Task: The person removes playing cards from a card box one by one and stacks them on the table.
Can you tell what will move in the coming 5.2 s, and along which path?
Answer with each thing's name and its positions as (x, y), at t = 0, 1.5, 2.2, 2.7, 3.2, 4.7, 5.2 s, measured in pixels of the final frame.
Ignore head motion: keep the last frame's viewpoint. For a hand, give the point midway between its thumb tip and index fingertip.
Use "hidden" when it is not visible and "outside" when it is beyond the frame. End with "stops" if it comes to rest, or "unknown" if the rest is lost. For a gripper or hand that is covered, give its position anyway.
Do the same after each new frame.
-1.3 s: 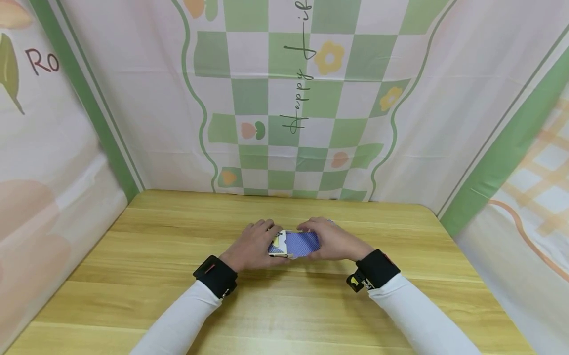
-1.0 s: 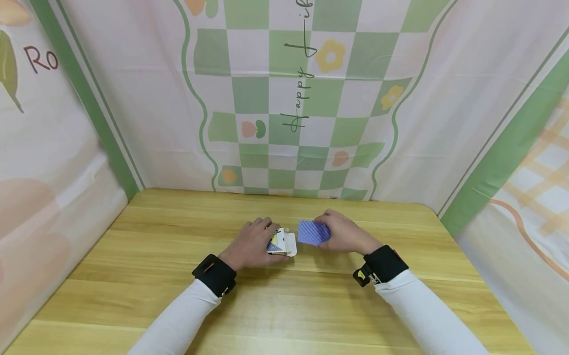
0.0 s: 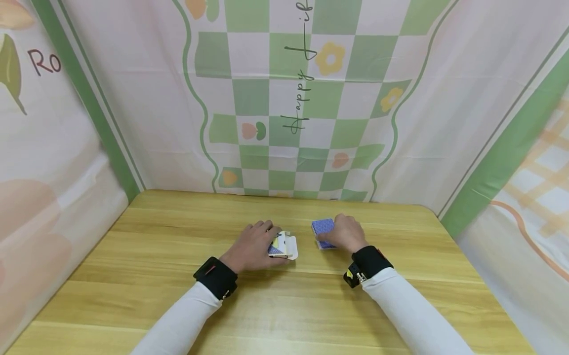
right hand: (336, 236) (336, 236) (335, 235) (328, 230) (303, 248) (303, 249) (317, 246)

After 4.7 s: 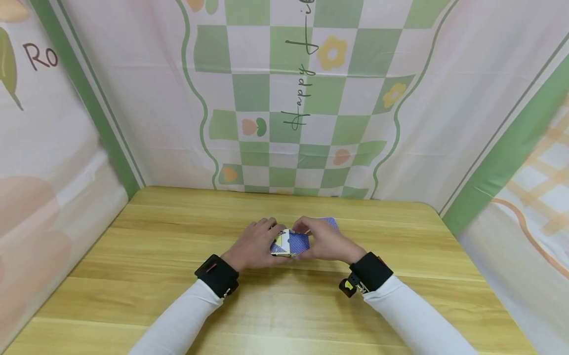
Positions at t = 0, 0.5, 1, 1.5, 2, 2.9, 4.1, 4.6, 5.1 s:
blue-backed playing card: (298, 243) (306, 242) (325, 225) (323, 228) (322, 228) (322, 228) (329, 225) stops
right hand: (304, 246) (318, 243) (336, 228) (335, 232) (335, 231) (333, 233) (303, 244) (303, 249) (312, 240)

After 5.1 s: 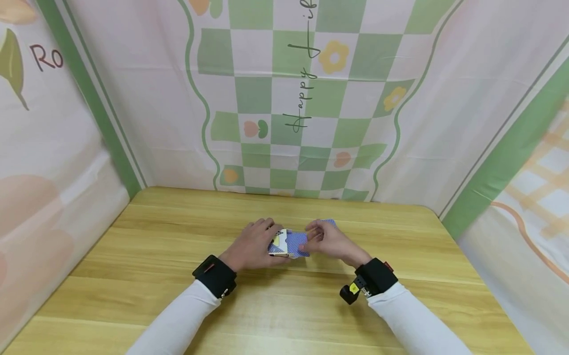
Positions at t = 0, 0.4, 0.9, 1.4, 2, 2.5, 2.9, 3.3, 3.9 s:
blue-backed playing card: (298, 244) (298, 245) (317, 234) (325, 228) stops
right hand: (313, 242) (304, 248) (327, 239) (336, 231) (335, 233) (335, 234) (334, 234) (333, 235) (335, 230)

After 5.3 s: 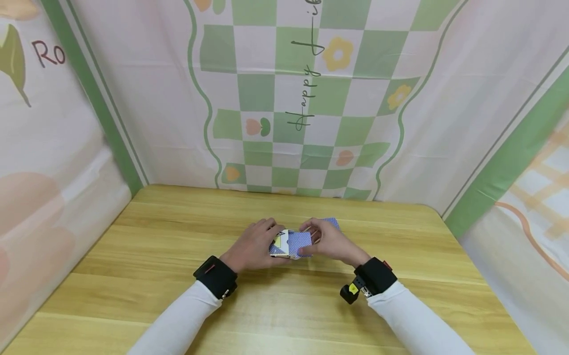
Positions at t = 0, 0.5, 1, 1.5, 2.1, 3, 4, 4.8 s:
blue-backed playing card: (300, 244) (302, 245) (318, 234) (330, 225) (326, 228) stops
right hand: (309, 242) (312, 248) (330, 238) (342, 232) (339, 234) (335, 232) stops

